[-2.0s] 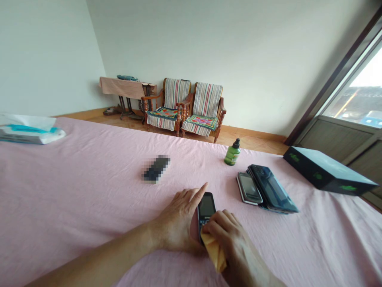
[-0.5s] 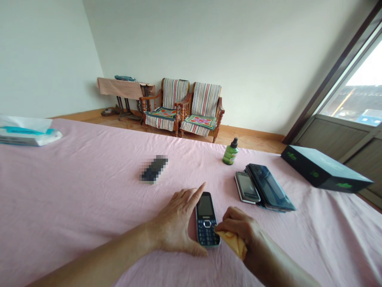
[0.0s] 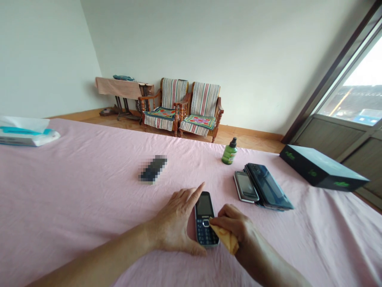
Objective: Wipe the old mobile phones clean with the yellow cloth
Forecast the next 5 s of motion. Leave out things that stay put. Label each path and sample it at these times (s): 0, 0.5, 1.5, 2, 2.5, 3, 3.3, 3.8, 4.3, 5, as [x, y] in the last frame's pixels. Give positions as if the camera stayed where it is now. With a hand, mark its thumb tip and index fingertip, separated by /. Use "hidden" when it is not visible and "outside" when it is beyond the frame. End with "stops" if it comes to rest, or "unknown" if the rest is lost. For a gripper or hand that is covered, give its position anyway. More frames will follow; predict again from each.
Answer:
yellow cloth: [226, 238] [230, 236] [231, 239] [227, 238] [230, 238] [230, 244] [223, 245] [220, 248] [210, 247] [228, 241]
right hand: [224, 234]/[209, 238] [225, 232]/[212, 237] [227, 234]/[215, 244] [223, 233]/[212, 241] [223, 235]/[211, 239] [222, 236]/[211, 239] [220, 234]/[211, 239] [216, 237]/[207, 241] [205, 236]/[195, 246] [231, 240]/[215, 240]

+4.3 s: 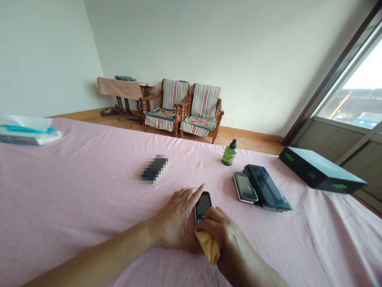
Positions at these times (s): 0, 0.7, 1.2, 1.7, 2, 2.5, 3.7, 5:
yellow cloth: [209, 246] [227, 240] [232, 240] [221, 247] [217, 246] [211, 249] [212, 248] [222, 244]
right hand: [205, 235]/[195, 244] [230, 239]/[214, 239] [233, 241]/[218, 239] [215, 242]/[204, 245] [211, 241]/[201, 242] [205, 238]/[197, 241] [209, 240]/[199, 243] [213, 233]/[205, 240]

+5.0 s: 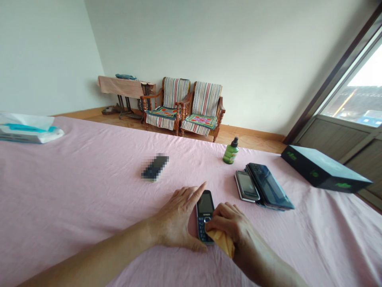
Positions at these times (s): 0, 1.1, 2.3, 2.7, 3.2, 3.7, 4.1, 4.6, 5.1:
yellow cloth: [223, 242] [232, 242] [224, 244] [222, 242] [222, 245] [222, 243] [216, 245] [215, 245] [219, 242]
right hand: [214, 232]/[206, 239] [222, 236]/[212, 240] [214, 235]/[204, 243] [218, 236]/[205, 240] [217, 240]/[205, 244] [216, 234]/[205, 240] [206, 234]/[199, 240] [205, 234]/[197, 241] [213, 233]/[206, 240]

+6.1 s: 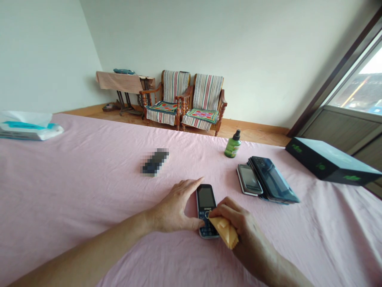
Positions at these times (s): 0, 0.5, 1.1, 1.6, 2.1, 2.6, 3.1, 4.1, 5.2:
yellow cloth: [225, 230] [225, 244] [223, 245] [220, 247] [216, 251] [233, 227] [230, 240] [236, 230] [234, 243]
left hand: [205, 227]/[207, 180] [204, 242]/[208, 181] stops
right hand: [219, 224]/[210, 226] [215, 233]/[206, 239] [217, 237]/[206, 245] [213, 237]/[203, 245] [211, 241]/[199, 247] [227, 220]/[219, 221] [225, 233]/[213, 237] [230, 225]/[219, 225] [232, 240]/[219, 245]

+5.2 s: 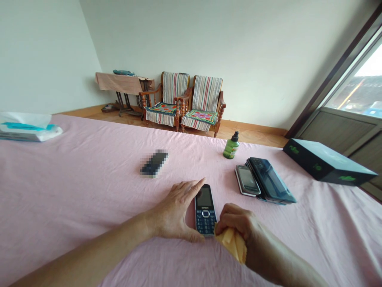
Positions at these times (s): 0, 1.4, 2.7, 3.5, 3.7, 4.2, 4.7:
yellow cloth: [232, 242] [218, 246] [223, 244] [218, 251] [230, 248] [230, 247] [223, 244]
right hand: [231, 240]/[217, 245] [214, 235]/[204, 242] [218, 234]/[209, 239] [210, 236]/[207, 246] [218, 234]/[215, 247] [218, 233]/[219, 249] [224, 238]/[209, 237]

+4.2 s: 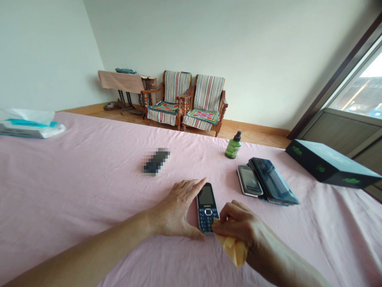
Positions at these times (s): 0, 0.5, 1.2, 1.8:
yellow cloth: [232, 247] [225, 244] [223, 240] [222, 241]
right hand: [220, 233]/[221, 249] [225, 238]/[210, 237] [218, 229]/[207, 235] [218, 233]/[207, 239]

